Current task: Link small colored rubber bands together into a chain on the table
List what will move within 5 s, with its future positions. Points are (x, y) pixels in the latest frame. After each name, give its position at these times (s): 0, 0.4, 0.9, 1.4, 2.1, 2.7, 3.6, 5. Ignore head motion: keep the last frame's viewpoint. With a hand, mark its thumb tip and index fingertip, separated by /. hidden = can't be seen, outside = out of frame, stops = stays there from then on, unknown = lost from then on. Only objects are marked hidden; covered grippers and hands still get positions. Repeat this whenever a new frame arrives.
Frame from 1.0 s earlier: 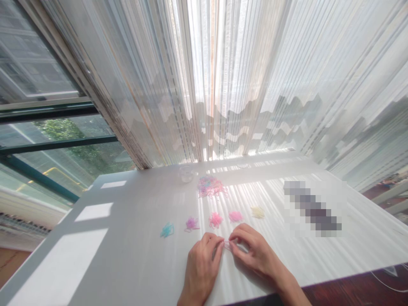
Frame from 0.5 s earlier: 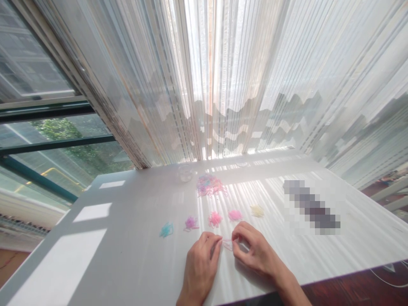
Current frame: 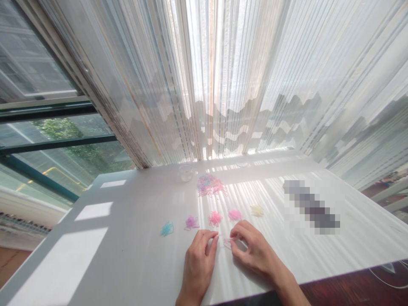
left hand: (215, 239)/(219, 237) (219, 241)/(223, 240) (220, 243)/(223, 242) (217, 241)/(221, 240) (217, 241)/(222, 242) (219, 243)/(223, 244) (219, 242)/(224, 245) (217, 241)/(220, 223)
right hand: (235, 240)/(233, 241) (232, 240)/(229, 240) (233, 239)/(228, 240) (239, 224)/(238, 227) (246, 216)/(245, 221) (248, 216)/(245, 219) (247, 216)/(243, 219) (234, 230)/(230, 229)

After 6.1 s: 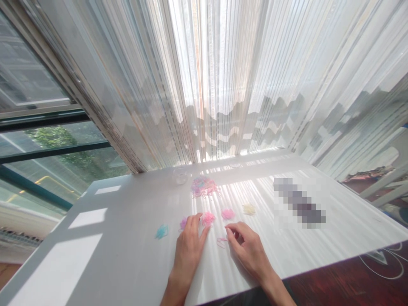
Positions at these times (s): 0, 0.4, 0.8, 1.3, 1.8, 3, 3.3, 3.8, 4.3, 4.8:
left hand: (205, 224)/(203, 215) (205, 230)/(206, 224) (206, 239)/(209, 237) (206, 239)/(210, 236) (206, 240)/(211, 239) (205, 240)/(210, 236) (189, 225)/(194, 216) (188, 224)/(193, 219) (167, 233)/(170, 219) (166, 228)/(170, 227)
right hand: (228, 229)/(225, 231) (231, 227)/(226, 228) (225, 218)/(218, 210) (226, 216)/(222, 219) (243, 211)/(239, 211) (223, 239)/(219, 243) (223, 238)/(220, 242) (258, 205)/(248, 204) (256, 214)/(248, 209) (247, 229)/(239, 226)

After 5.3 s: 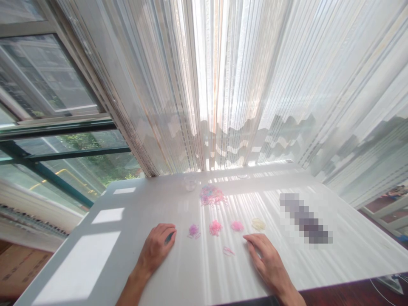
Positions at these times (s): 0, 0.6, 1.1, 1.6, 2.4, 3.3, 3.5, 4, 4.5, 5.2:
left hand: (173, 233)/(176, 233) (186, 235)/(189, 236) (215, 253)/(218, 250) (220, 247)/(223, 247) (218, 246)/(222, 245) (211, 226)/(213, 227) (211, 228)/(213, 230) (210, 238)/(214, 236) (220, 251)/(223, 255) (219, 252)/(222, 253)
right hand: (249, 243)/(243, 239) (247, 246)/(241, 243) (234, 249)/(231, 254) (232, 251)/(230, 247) (233, 249)/(229, 248) (235, 243)/(232, 248) (235, 244)/(232, 248) (234, 246)/(230, 248) (234, 253)/(231, 256) (232, 254)/(229, 250)

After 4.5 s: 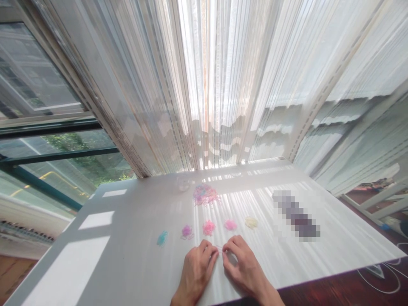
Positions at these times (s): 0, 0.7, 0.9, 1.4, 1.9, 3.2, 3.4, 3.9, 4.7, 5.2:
left hand: (213, 251)/(216, 255) (211, 252)/(215, 253) (211, 253)/(216, 253) (212, 253)/(216, 252) (213, 253)/(215, 251) (199, 231)/(202, 229) (202, 241)/(206, 237) (212, 249)/(216, 247) stops

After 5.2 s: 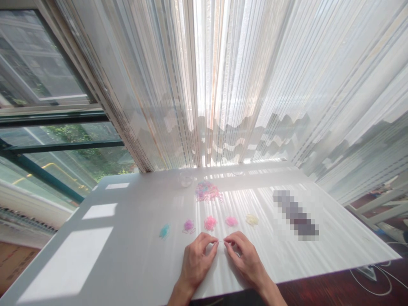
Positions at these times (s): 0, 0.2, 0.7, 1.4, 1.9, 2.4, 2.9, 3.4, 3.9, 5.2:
small tangle of pink and purple rubber bands: (221, 241) (221, 241) (184, 229) hidden hidden hidden hidden hidden hidden hidden
left hand: (214, 243)/(218, 244) (215, 243)/(219, 244) (179, 231)/(181, 231) (181, 238)/(184, 234) (177, 238)/(178, 230) (184, 236)/(189, 234) (182, 230)/(187, 229) (199, 197)/(202, 190) unknown

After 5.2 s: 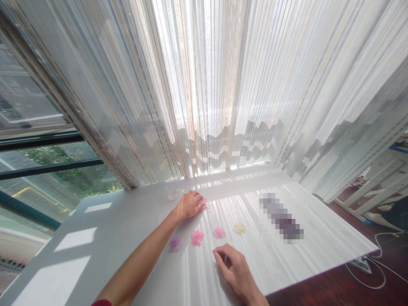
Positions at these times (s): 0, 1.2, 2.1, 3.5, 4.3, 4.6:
handful of mixed-color rubber bands: hidden (190, 206) (192, 204) (188, 245) (201, 274) (201, 274)
left hand: (202, 203)/(203, 200) (192, 214)/(194, 200) (189, 203)/(192, 203) (185, 246)/(190, 247) (182, 250)/(186, 247) (176, 219)/(180, 216)

